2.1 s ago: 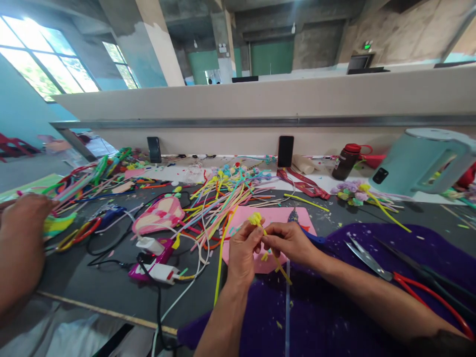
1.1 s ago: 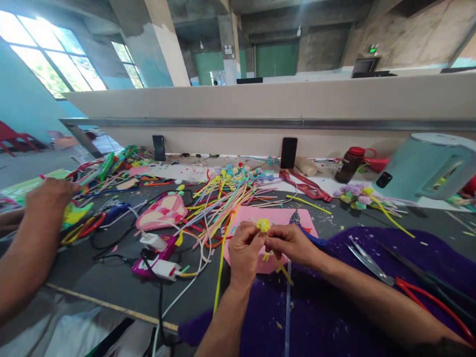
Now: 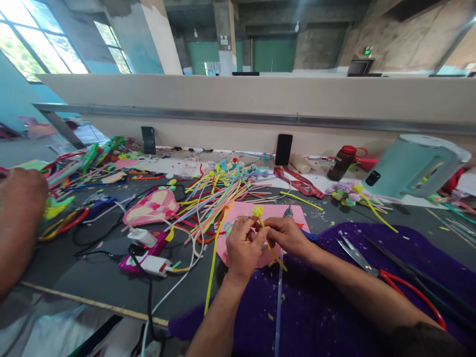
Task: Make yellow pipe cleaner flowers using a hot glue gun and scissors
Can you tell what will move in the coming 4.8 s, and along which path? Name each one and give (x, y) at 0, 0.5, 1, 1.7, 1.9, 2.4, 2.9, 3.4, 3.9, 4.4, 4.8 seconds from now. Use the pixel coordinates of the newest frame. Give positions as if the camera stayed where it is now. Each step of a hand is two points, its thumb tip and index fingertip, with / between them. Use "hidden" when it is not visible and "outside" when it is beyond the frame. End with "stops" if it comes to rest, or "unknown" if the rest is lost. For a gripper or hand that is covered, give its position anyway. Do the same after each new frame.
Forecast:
yellow pipe cleaner flower: (261, 221) (261, 218) (257, 219) (256, 223) (257, 224) (257, 219) (257, 218) (254, 220) (242, 239) (242, 239) (221, 238)
left hand: (264, 229)/(261, 223) (264, 226)/(263, 221) (263, 224)/(259, 221) (261, 225)/(259, 224) (261, 226)/(259, 226) (261, 225)/(259, 223) (263, 225)/(261, 220) (262, 224)/(260, 226) (244, 223)/(242, 223) (242, 224)/(240, 226) (221, 220)/(221, 221)
right hand: (264, 232)/(263, 240) (262, 229)/(264, 239) (262, 231)/(266, 240) (260, 234)/(262, 242) (259, 234)/(261, 243) (260, 234)/(261, 242) (262, 230)/(263, 237) (261, 233)/(266, 241) (270, 223)/(267, 228) (265, 234)/(261, 234) (260, 235)/(261, 234)

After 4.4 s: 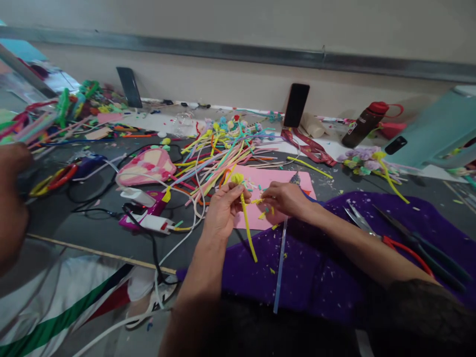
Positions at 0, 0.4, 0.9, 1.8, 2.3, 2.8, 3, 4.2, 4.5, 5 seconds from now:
yellow pipe cleaner flower: (243, 203) (220, 201) (222, 203) (233, 202) (237, 203) (236, 202) (231, 200) (238, 197) (216, 199) (174, 188)
yellow pipe cleaner: (214, 216) (214, 216) (214, 216) (214, 216) (214, 216) (214, 216) (214, 216) (214, 216) (223, 218) (248, 223)
left hand: (243, 188)/(242, 190) (220, 181)/(220, 183) (222, 182)/(223, 184) (237, 186)/(236, 189) (242, 189)/(238, 189) (238, 188)/(235, 189) (232, 185)/(234, 188) (249, 195)/(252, 207) (227, 192)/(237, 200) (211, 182)/(219, 182)
right hand: (267, 199)/(263, 199) (262, 200)/(263, 199) (260, 187)/(256, 186) (254, 180)/(254, 179) (248, 190)/(247, 188) (249, 190)/(251, 193) (257, 194)/(254, 196) (233, 173)/(231, 172) (256, 160)/(253, 160) (303, 169)/(295, 166)

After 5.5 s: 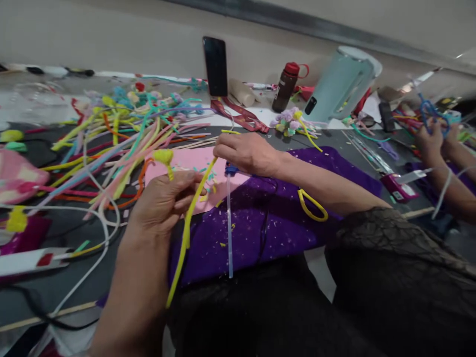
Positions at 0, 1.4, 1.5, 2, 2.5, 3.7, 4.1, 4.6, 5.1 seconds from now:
yellow pipe cleaner flower: (170, 173) (150, 187) (149, 187) (139, 189) (141, 186) (134, 188) (138, 188) (136, 188) (141, 189)
yellow pipe cleaner: (188, 218) (141, 223) (136, 225) (115, 232) (131, 222) (107, 235) (112, 235) (111, 234) (115, 236)
left hand: (196, 176)/(202, 183) (168, 176)/(183, 176) (168, 175)/(182, 174) (165, 177)/(175, 180) (164, 175)/(175, 174) (157, 175)/(170, 173) (162, 176)/(172, 180) (160, 175)/(173, 179) (162, 176)/(176, 176)
right hand: (222, 155)/(217, 157) (210, 206)/(213, 206) (207, 199)/(206, 198) (201, 177)/(201, 173) (195, 182)/(191, 179) (211, 178)/(213, 180) (208, 170)/(205, 169) (195, 202)/(189, 198) (198, 213)/(189, 206)

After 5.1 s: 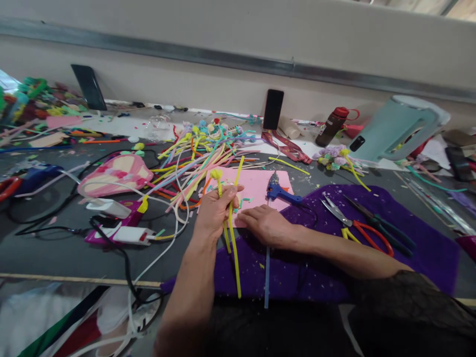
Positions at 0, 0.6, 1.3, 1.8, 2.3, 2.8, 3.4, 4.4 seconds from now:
yellow pipe cleaner flower: (221, 195) (222, 195) (228, 194) (233, 192) (235, 191) (233, 192) (222, 193) (242, 196)
yellow pipe cleaner: (231, 228) (232, 230) (236, 232) (241, 226) (243, 227) (241, 228) (224, 236) (240, 245)
red and yellow handled scissors: (350, 223) (350, 223) (350, 223) (355, 222) (358, 223) (414, 215) (314, 181) (295, 200)
blue hot glue gun: (276, 189) (279, 182) (284, 198) (287, 194) stops
left hand: (238, 189)/(243, 190) (239, 189)/(244, 191) (246, 193)/(249, 194) (251, 195)/(252, 193) (252, 195)/(252, 192) (251, 194)/(252, 195) (240, 193)/(247, 194) (259, 202)/(262, 206)
right hand: (249, 224)/(242, 216) (285, 190)/(283, 182) (293, 208)/(288, 195) (362, 248)/(357, 237) (363, 245)/(361, 223) (384, 241)/(389, 211) (297, 207)/(288, 187) (282, 215)/(278, 209)

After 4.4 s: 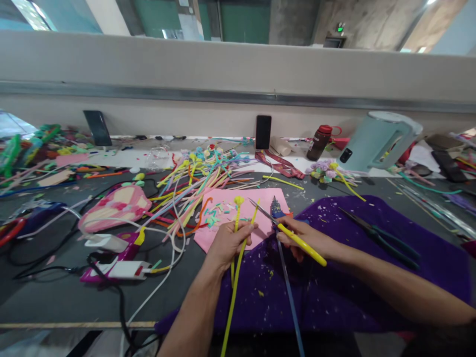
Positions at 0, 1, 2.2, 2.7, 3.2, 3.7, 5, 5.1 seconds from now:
yellow pipe cleaner: (237, 273) (238, 283) (229, 283) (235, 272) (236, 277) (234, 272) stops
left hand: (254, 225)/(258, 228) (258, 229)/(254, 242) (252, 225)/(249, 235) (253, 225)/(251, 234) (251, 230)/(250, 240) (247, 223)/(247, 226) (251, 227)/(249, 237) (251, 228)/(249, 237)
right hand: (277, 237)/(274, 229) (268, 227)/(275, 232) (268, 238)/(271, 241) (268, 231)/(272, 235) (267, 233)/(272, 234) (275, 232)/(280, 237) (265, 234)/(268, 237) (266, 232)/(269, 236)

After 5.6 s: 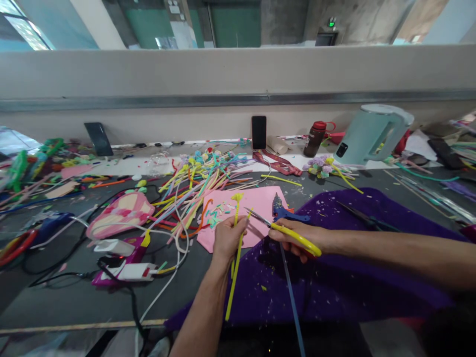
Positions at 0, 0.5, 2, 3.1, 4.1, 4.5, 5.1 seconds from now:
yellow pipe cleaner flower: (237, 216) (236, 214) (218, 231) stops
yellow pipe cleaner: (237, 266) (239, 262) (241, 257) (258, 258) (256, 261) (257, 260) (260, 257)
left hand: (248, 219)/(248, 220) (247, 218)/(247, 217) (256, 221)/(261, 224) (264, 228)/(263, 241) (259, 223)/(260, 227) (261, 224)/(261, 232) (265, 230)/(264, 238)
right hand: (269, 234)/(275, 237) (261, 236)/(263, 233) (274, 230)/(276, 231) (271, 228)/(277, 227) (276, 243)/(277, 235) (272, 243)/(275, 236) (275, 230)/(278, 228)

